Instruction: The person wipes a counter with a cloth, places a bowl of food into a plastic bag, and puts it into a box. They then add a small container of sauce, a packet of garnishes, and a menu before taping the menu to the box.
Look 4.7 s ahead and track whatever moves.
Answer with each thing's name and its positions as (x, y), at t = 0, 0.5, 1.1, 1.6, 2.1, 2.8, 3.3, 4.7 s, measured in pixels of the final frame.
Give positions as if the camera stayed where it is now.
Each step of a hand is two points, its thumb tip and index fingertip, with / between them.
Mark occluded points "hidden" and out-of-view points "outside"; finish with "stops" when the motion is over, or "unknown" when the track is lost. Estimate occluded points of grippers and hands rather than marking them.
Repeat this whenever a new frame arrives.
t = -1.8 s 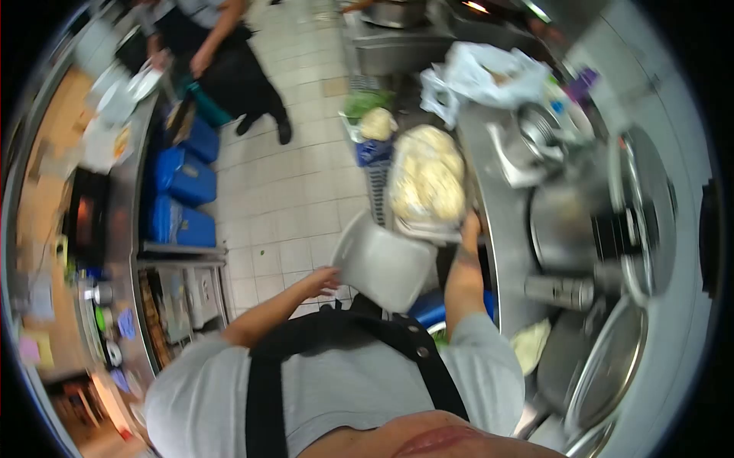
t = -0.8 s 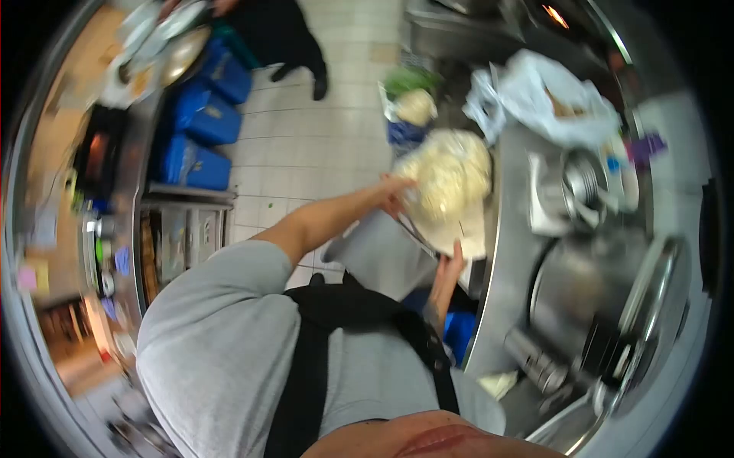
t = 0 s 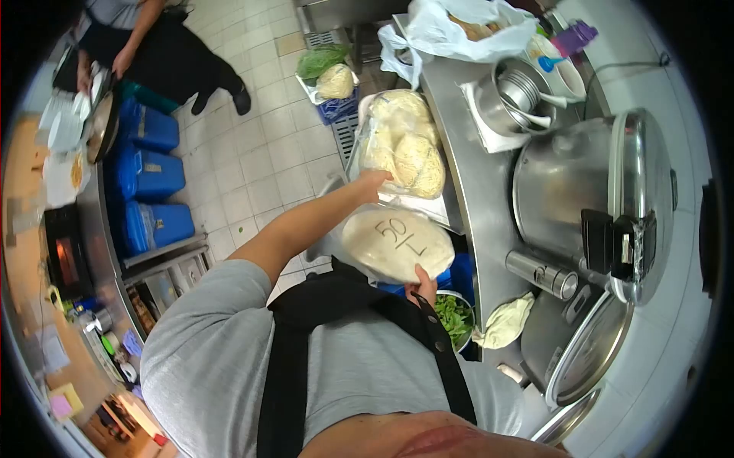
round wrapped pack marked 50/L: (397, 244) (325, 268) (182, 401) (175, 405) (150, 387) (147, 384) (151, 382) (149, 376)
blue cleaning cloth: (131, 342) (131, 342) (131, 342) (131, 342) (131, 342) (131, 345) (134, 373) (125, 340)
clear bag of yellow noodles: (403, 147) (388, 134) stops
left hand: (391, 178)/(386, 174) (278, 253)/(288, 248) (198, 411)/(196, 400) (181, 421)/(181, 412) (153, 398)/(148, 399) (154, 404)/(147, 403) (167, 396)/(172, 397) (126, 357)/(118, 356)
right hand: (416, 265)/(421, 255) (356, 273)/(360, 256) (201, 400)/(191, 384) (170, 396)/(172, 390) (150, 377)/(151, 372) (129, 358)/(125, 357) (133, 384)/(130, 387) (121, 346)/(114, 338)

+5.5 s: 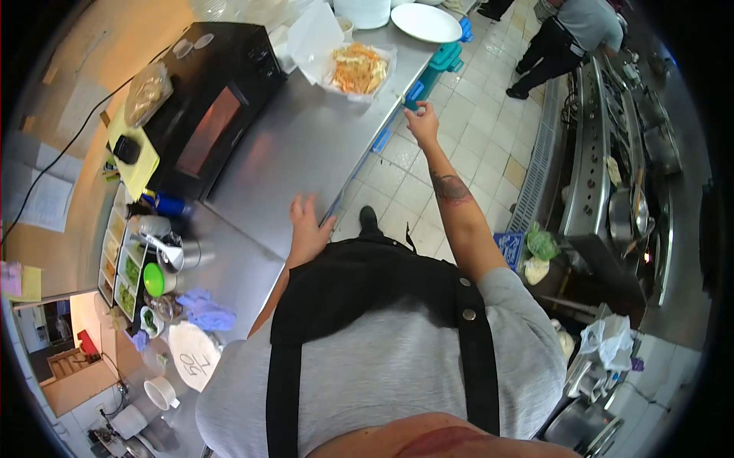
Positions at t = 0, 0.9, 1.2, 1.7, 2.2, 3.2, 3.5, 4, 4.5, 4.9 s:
white takeout box of noodles: (350, 63) (351, 60) (349, 63) (345, 67) (342, 79) (269, 199) (271, 193) stops
clear plastic liner sheet: (360, 78) (362, 71) (363, 77) (359, 80) (362, 93) (297, 209) (292, 202) (297, 203) (303, 211) (316, 213)
left hand: (333, 218)/(314, 194) (358, 94)/(346, 98) (365, 106)/(364, 110) (354, 98)/(353, 111) (346, 108)/(353, 122) (286, 252)/(291, 256) (293, 257)/(304, 259) (308, 259)/(287, 258) (293, 250)/(300, 254) (270, 213)/(265, 217)
right hand: (402, 111)/(415, 105) (384, 43)/(377, 39) (389, 57)/(377, 50) (381, 53)/(379, 60) (373, 69)/(380, 73) (245, 211)/(249, 189) (223, 190)/(230, 190) (234, 163)/(233, 165) (328, 182)/(324, 164) (360, 186)/(364, 176)

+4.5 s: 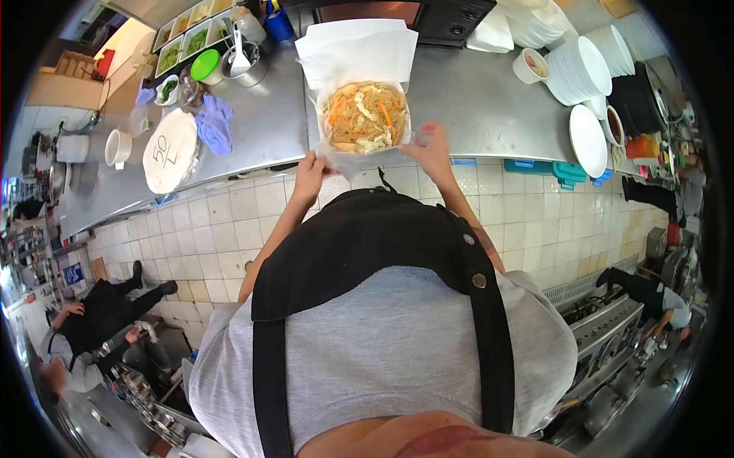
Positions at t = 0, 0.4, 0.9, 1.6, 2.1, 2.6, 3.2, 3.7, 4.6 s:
blue cleaning cloth: (214, 124) (214, 124) (214, 124) (214, 124) (214, 124) (214, 124) (214, 124) (211, 126) (427, 121)
left hand: (325, 157)/(326, 165) (343, 117)/(336, 116) (397, 75)/(402, 74) (393, 57)/(395, 53) (391, 64)/(401, 57) (318, 79)/(305, 79) (311, 58)/(292, 66) (238, 84)/(226, 85) (437, 179)/(443, 151)
right hand: (403, 144)/(416, 131) (418, 173)/(429, 171) (412, 132)/(417, 137) (416, 134)/(420, 141) (416, 136)/(421, 141) (396, 59)/(411, 64) (409, 57)/(415, 64) (445, 56)/(452, 52) (451, 122)/(445, 117)

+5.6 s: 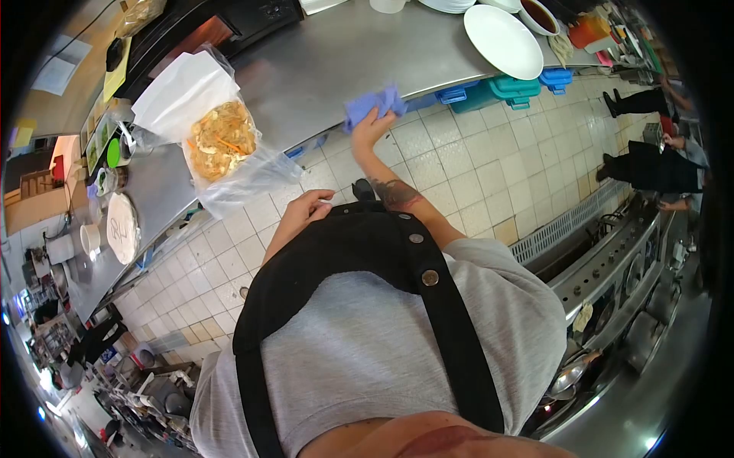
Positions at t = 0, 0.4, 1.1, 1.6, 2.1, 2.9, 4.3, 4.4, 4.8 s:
blue cleaning cloth: (375, 106) (447, 159) (344, 83) (380, 91) (382, 118) (422, 108) (339, 58) stops
left hand: (330, 206)/(332, 195) (328, 203)/(329, 191) (331, 199)/(331, 186) (324, 202)/(324, 188) (321, 210)/(320, 193) (320, 208)/(321, 193) (173, 214)/(175, 213) (156, 195)/(156, 193) (155, 142)/(150, 144)
right hand: (373, 109)/(384, 107) (451, 151)/(449, 149) (366, 66)/(380, 52) (385, 104)/(384, 86) (390, 135)/(388, 122) (429, 120)/(431, 114) (263, 120)/(275, 109) (241, 119)/(262, 100) (215, 69)/(234, 48)

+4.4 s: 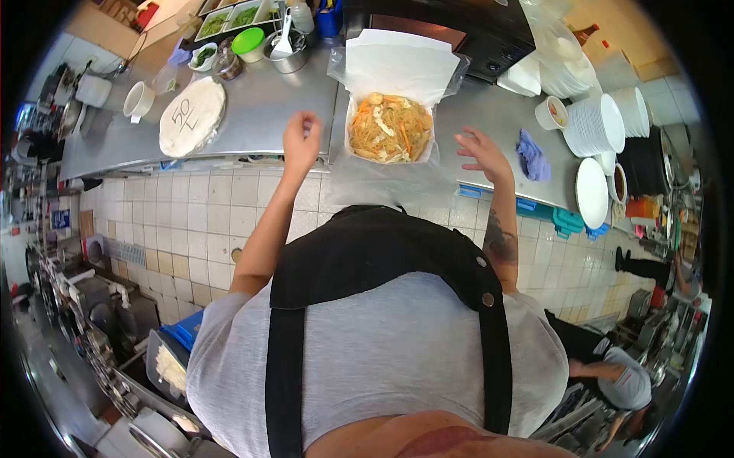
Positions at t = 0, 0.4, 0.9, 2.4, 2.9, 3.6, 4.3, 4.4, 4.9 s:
white takeout box of noodles: (392, 112) (392, 112) (392, 112) (392, 112) (392, 112) (392, 112) (392, 115) (391, 114) (333, 105)
clear plastic liner sheet: (390, 153) (388, 148) (389, 148) (388, 132) (389, 129) (389, 130) (389, 128) (389, 128) (336, 121)
left hand: (317, 123)/(313, 120) (345, 75)/(334, 71) (338, 152)/(349, 151) (333, 128)/(359, 118) (345, 114)/(343, 114) (350, 128)/(348, 121) (350, 124)/(342, 129) (352, 126)/(347, 131) (295, 133)/(292, 136)
right hand: (457, 139)/(462, 134) (454, 79)/(471, 77) (446, 165)/(446, 159) (444, 147)/(428, 126) (438, 129)/(437, 136) (432, 141)/(430, 133) (432, 137)/(442, 145) (428, 136)/(434, 139) (378, 115)/(378, 113)

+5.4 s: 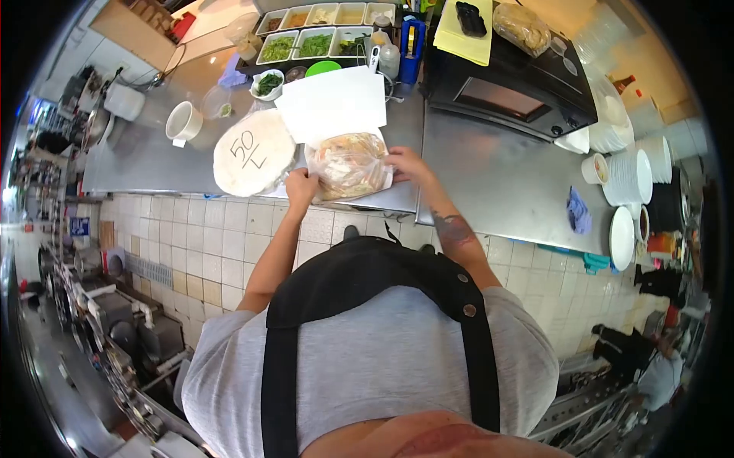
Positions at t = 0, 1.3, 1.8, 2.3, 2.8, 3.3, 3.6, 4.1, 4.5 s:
white takeout box of noodles: (344, 149) (345, 150) (342, 147) (339, 149) (328, 149) (331, 153) (332, 157) (335, 166) (340, 173)
left hand: (314, 175)/(311, 178) (294, 180)/(293, 181) (279, 126)/(285, 122) (302, 118)/(308, 112) (290, 96)/(280, 77) (304, 100)/(302, 88) (311, 102)/(303, 92) (302, 138)/(300, 139) (318, 190)/(315, 185)
right hand: (382, 159)/(384, 156) (374, 82)/(385, 67) (383, 105)/(383, 99) (358, 115)/(357, 100) (351, 89)/(348, 58) (347, 92)/(337, 82) (341, 98)/(339, 82) (378, 122)/(379, 118) (387, 180)/(382, 170)

